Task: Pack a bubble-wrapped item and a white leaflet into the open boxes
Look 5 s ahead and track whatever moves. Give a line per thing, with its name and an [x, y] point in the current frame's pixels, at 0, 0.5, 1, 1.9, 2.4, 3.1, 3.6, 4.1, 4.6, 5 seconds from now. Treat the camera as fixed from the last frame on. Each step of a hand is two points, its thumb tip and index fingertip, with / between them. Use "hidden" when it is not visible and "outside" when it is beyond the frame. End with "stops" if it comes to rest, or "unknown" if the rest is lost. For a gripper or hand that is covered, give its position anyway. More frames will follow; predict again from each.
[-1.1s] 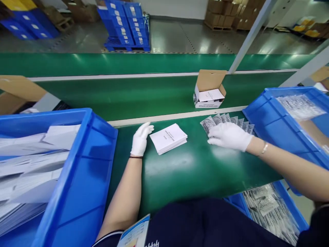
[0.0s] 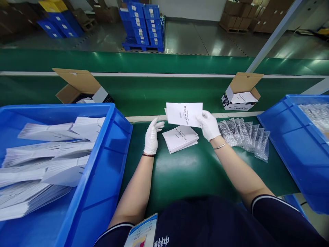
white leaflet: [185, 114] [171, 123] [148, 114] [142, 120] [134, 117] [119, 111] [142, 95] [218, 81] stops
bubble-wrapped item: [225, 132] [225, 132] [218, 127] [181, 93] [121, 94] [137, 98] hidden hidden hidden hidden
white leaflet: [180, 137] [180, 137] [180, 137] [180, 137] [180, 137] [180, 137] [180, 137] [178, 135] [173, 123] [151, 112]
left hand: [152, 127]/[156, 118] [163, 128]/[160, 121] [146, 123]/[144, 121] [147, 123]/[148, 117] unknown
right hand: [193, 116]/[193, 114] [186, 126]/[185, 118] [216, 133]/[219, 131] [180, 102]/[184, 98] [127, 95]/[127, 94] [143, 113]/[139, 109] [153, 104]/[150, 98] [186, 133]/[191, 129] [185, 122]/[186, 122] [228, 126]/[235, 127]

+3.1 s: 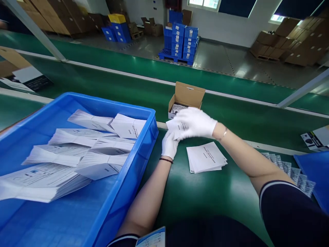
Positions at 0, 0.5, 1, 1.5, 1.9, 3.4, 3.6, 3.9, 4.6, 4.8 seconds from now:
white leaflet: [178, 126] [197, 112] [298, 123] stops
white leaflet: [206, 156] [206, 156] [206, 155] [206, 142] [186, 125] [186, 131] stops
bubble-wrapped item: hidden [263, 165] [263, 165] [263, 165] [265, 166] [249, 152] [248, 152] stops
left hand: [175, 131]/[174, 126] [175, 130]/[179, 127] [199, 154]/[200, 146] [198, 146]/[191, 129] [183, 134]/[180, 129] [178, 134]/[180, 127] stops
right hand: [179, 124]/[176, 119] [188, 117]/[186, 110] [213, 155]/[217, 151] [218, 144]/[217, 143] [264, 161]/[272, 163] [248, 151]/[243, 147] unknown

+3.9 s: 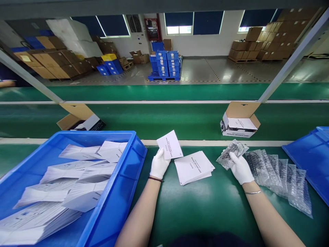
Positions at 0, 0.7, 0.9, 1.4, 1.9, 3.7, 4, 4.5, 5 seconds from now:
white leaflet: [170, 145] [170, 145] [170, 145] [170, 145] [170, 146] [171, 144] [160, 154] [163, 153] [165, 139]
bubble-wrapped item: [232, 154] [231, 155] [231, 155] [231, 155] [230, 155] hidden [152, 120] [152, 127] [160, 126]
left hand: [163, 149]/[164, 142] [163, 149]/[164, 142] [163, 149]/[164, 142] [163, 149]/[165, 142] [164, 149]/[165, 141] [166, 149]/[168, 143] [162, 151]/[166, 149] [163, 149]/[165, 144] [161, 146]/[160, 141]

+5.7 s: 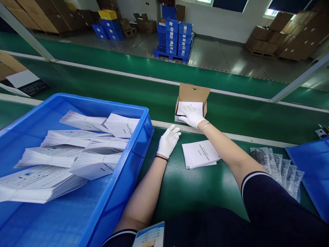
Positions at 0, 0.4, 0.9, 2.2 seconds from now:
white leaflet: [190, 110] [322, 128] stops
white leaflet: [200, 152] [200, 152] [210, 143] [179, 122]
bubble-wrapped item: [260, 157] [260, 157] [260, 157] [261, 143]
left hand: [172, 128]/[175, 125] [193, 148]/[194, 139] [192, 142]/[192, 131] [176, 129]/[175, 124]
right hand: [179, 116]/[181, 109] [205, 145]/[210, 139] [224, 145]/[224, 142] [263, 145]/[259, 144]

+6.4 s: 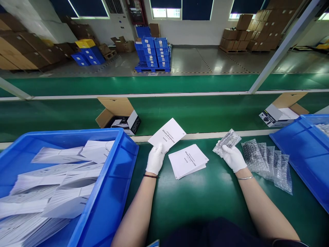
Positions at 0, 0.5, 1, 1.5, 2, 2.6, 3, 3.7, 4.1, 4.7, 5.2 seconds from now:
white leaflet: hidden [167, 136] [152, 142] [128, 152] [145, 137] [149, 140] [156, 115] [185, 115] [194, 118] [221, 122] [221, 122]
bubble-wrapped item: [227, 142] [228, 143] [203, 129] [143, 118] [151, 119] [163, 121] [163, 121] hidden hidden hidden hidden
white leaflet: [188, 160] [188, 160] [188, 160] [188, 160] [188, 160] [188, 160] [188, 160] [188, 160] [188, 160] [197, 149] [180, 145]
right hand: [223, 144]/[222, 140] [224, 146]/[223, 140] [199, 131]/[200, 124] [146, 118]/[145, 116] unknown

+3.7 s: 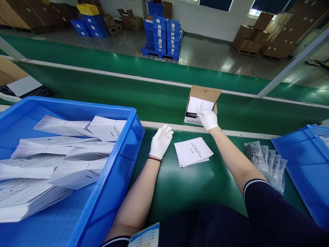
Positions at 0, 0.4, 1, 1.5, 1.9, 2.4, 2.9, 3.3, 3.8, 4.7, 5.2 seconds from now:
white leaflet: [200, 106] [208, 111] [239, 118] stops
white leaflet: [193, 151] [193, 151] [204, 143] [190, 135] [168, 121] [173, 121] [179, 125] stops
bubble-wrapped item: [254, 154] [254, 154] [254, 154] [254, 154] [256, 156] [244, 134] [237, 143] stops
left hand: [161, 128]/[167, 126] [161, 128]/[167, 126] [167, 129]/[172, 127] [180, 139]/[178, 130] [167, 130]/[165, 128] [168, 130]/[167, 129] [172, 131]/[172, 127] stops
right hand: [200, 113]/[198, 113] [206, 115]/[205, 115] [214, 141]/[214, 140] [204, 136]/[203, 139] [251, 148]/[260, 149] [244, 137]/[240, 136] [238, 139]/[235, 139] [236, 138]/[231, 137] [237, 140]/[232, 139] [237, 141]/[235, 139] [235, 142]/[233, 140]

